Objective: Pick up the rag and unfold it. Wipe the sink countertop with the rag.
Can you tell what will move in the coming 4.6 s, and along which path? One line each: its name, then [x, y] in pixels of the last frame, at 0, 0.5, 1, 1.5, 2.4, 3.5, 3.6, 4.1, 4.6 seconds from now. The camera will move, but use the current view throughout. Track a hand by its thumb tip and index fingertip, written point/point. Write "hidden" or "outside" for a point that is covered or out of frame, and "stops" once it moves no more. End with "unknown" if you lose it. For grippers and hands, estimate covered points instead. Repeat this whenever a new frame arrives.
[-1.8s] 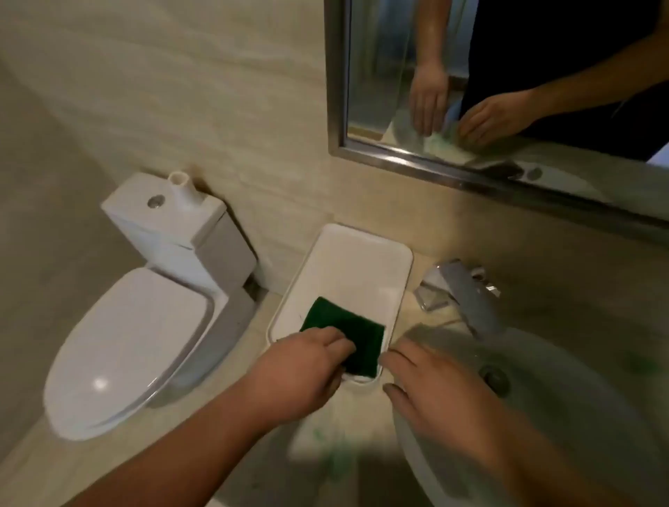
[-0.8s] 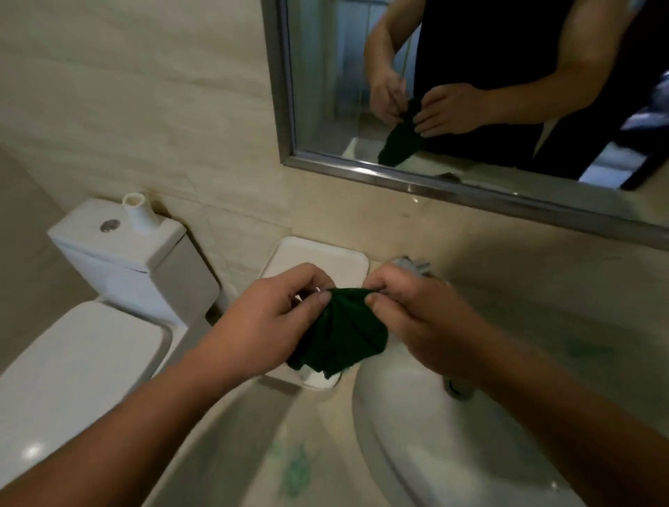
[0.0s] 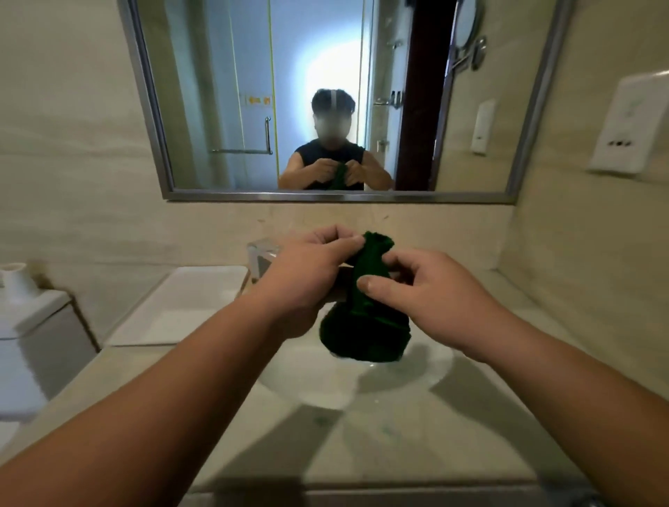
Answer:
dark green rag: [366, 308] [441, 347] [505, 375] [551, 393] [626, 423] [462, 374] [437, 379] [607, 430] [453, 396]
left hand: [363, 243]/[368, 254] [395, 258]/[399, 269] [383, 333]/[366, 319] [528, 355]/[534, 341] [500, 454]/[460, 375] [478, 466]/[432, 389] [474, 481]/[431, 404] [474, 499]/[422, 430] [468, 496]/[424, 408]
right hand: [358, 278]/[367, 281] [502, 276]/[469, 290] [558, 248]/[521, 260] [548, 291]/[532, 301] [591, 387]/[610, 373] [451, 372]/[436, 350] [444, 358]/[426, 347] [579, 408]/[578, 378] [430, 373]/[434, 381]

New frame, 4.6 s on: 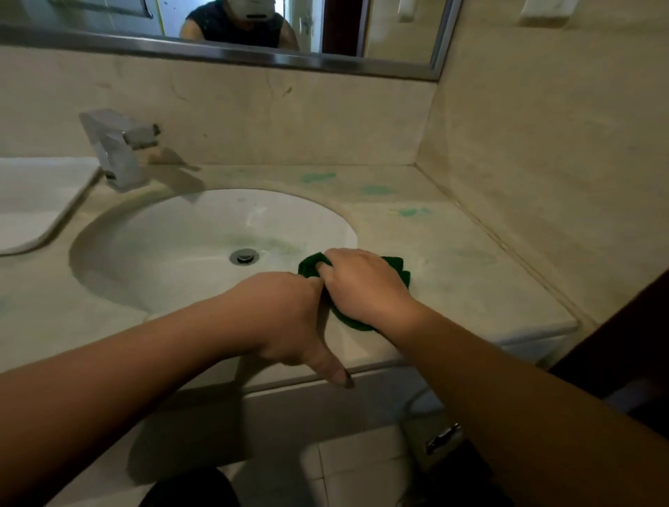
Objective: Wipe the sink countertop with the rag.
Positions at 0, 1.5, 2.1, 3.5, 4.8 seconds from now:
dark green rag: [350, 287] [366, 272] [390, 249] [335, 232] [413, 223]
left hand: [350, 382]/[318, 303] [352, 310]/[331, 282] [361, 308]/[361, 268] [383, 289]/[361, 262] [374, 278]/[371, 258]
right hand: [326, 266]/[332, 275] [364, 264]/[352, 248] [371, 239]/[365, 227] [332, 210]/[331, 220] [411, 218]/[404, 206]

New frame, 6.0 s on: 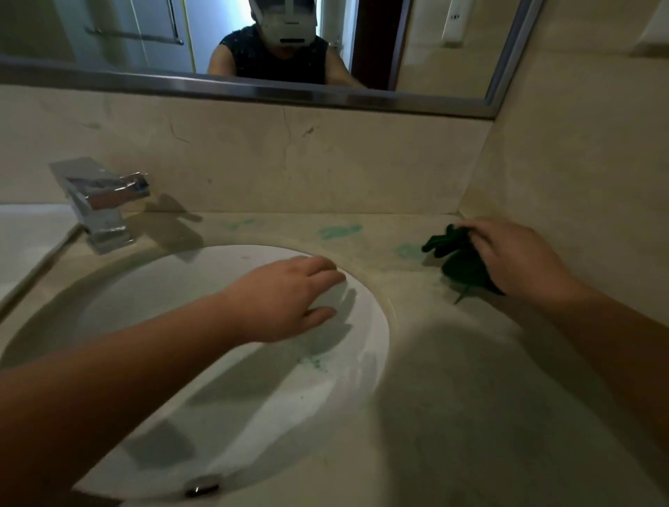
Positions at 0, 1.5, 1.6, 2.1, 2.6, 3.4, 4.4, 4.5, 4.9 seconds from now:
dark green rag: [463, 261] [327, 286] [359, 278] [413, 248] [322, 276] [328, 246] [334, 220] [319, 221] [212, 232]
left hand: [339, 309]/[349, 270] [265, 279]/[289, 230] [259, 275]/[287, 232] [263, 272]/[284, 224] [245, 268]/[273, 223] [251, 270]/[270, 212] [132, 307]/[155, 242] [130, 310]/[155, 240] [127, 308]/[150, 231]
right hand: [470, 239]/[453, 232] [338, 277]/[313, 272] [352, 256]/[324, 252] [404, 235]/[401, 219] [318, 252]/[290, 250] [333, 227]/[309, 222] [323, 230]/[326, 217] [312, 229]/[311, 215] [230, 236]/[198, 232]

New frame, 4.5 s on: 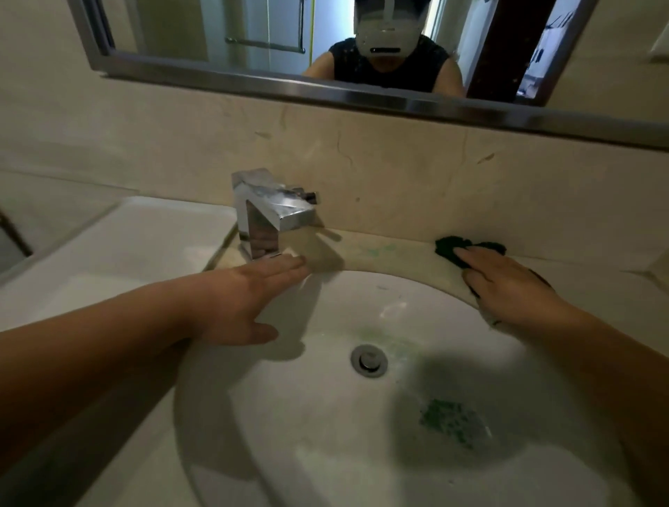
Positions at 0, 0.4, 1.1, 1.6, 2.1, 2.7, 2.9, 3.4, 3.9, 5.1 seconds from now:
dark green rag: [476, 261] [361, 258] [338, 235] [342, 239] [427, 278] [320, 269] [357, 272] [592, 406] outside [488, 489]
left hand: [277, 331]/[308, 259] [275, 329]/[307, 250] [270, 314]/[304, 271] [263, 356]/[291, 319] [267, 368]/[297, 320] [277, 350]/[294, 311] [279, 352]/[295, 308] [283, 387]/[300, 356] [329, 439]/[335, 391] [394, 343]/[495, 381]
right hand: [470, 271]/[463, 251] [378, 265]/[347, 255] [340, 248]/[316, 227] [359, 238]/[336, 220] [417, 270]/[402, 247] [304, 265]/[288, 247] [369, 258]/[355, 239] [608, 392]/[581, 358] [600, 474]/[555, 461] outside

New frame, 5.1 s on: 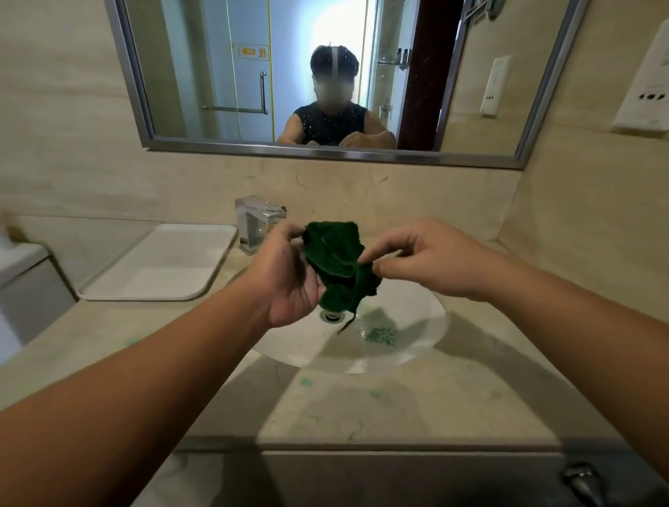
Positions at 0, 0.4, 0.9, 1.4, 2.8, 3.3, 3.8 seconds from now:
dark green rag: [339, 263] [343, 320] [373, 384] [369, 402] [279, 424] [381, 370] [258, 350]
left hand: [310, 230]/[346, 244] [347, 318]/[354, 287] [401, 434]/[430, 397] [379, 421]/[398, 375] [287, 453]/[317, 392] [390, 373]/[386, 354] [276, 356]/[272, 315]
right hand: [377, 266]/[360, 261] [408, 311]/[398, 318] [432, 393]/[408, 353] [438, 393]/[407, 352] [389, 379]/[377, 363] [390, 377]/[392, 385] [375, 378]/[360, 360]

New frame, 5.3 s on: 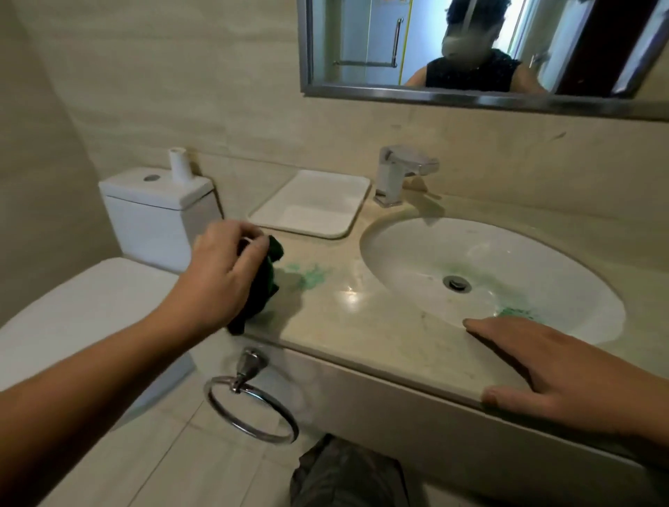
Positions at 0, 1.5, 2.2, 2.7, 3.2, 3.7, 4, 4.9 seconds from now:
dark green rag: [257, 280] [433, 313] [200, 269] [255, 272] [314, 274] [374, 277] [251, 251] [439, 371]
left hand: [268, 240]/[266, 249] [435, 314]/[445, 292] [201, 262]/[200, 262] unknown
right hand: [482, 392]/[460, 316] [460, 394]/[449, 320] [373, 372]/[363, 288] unknown

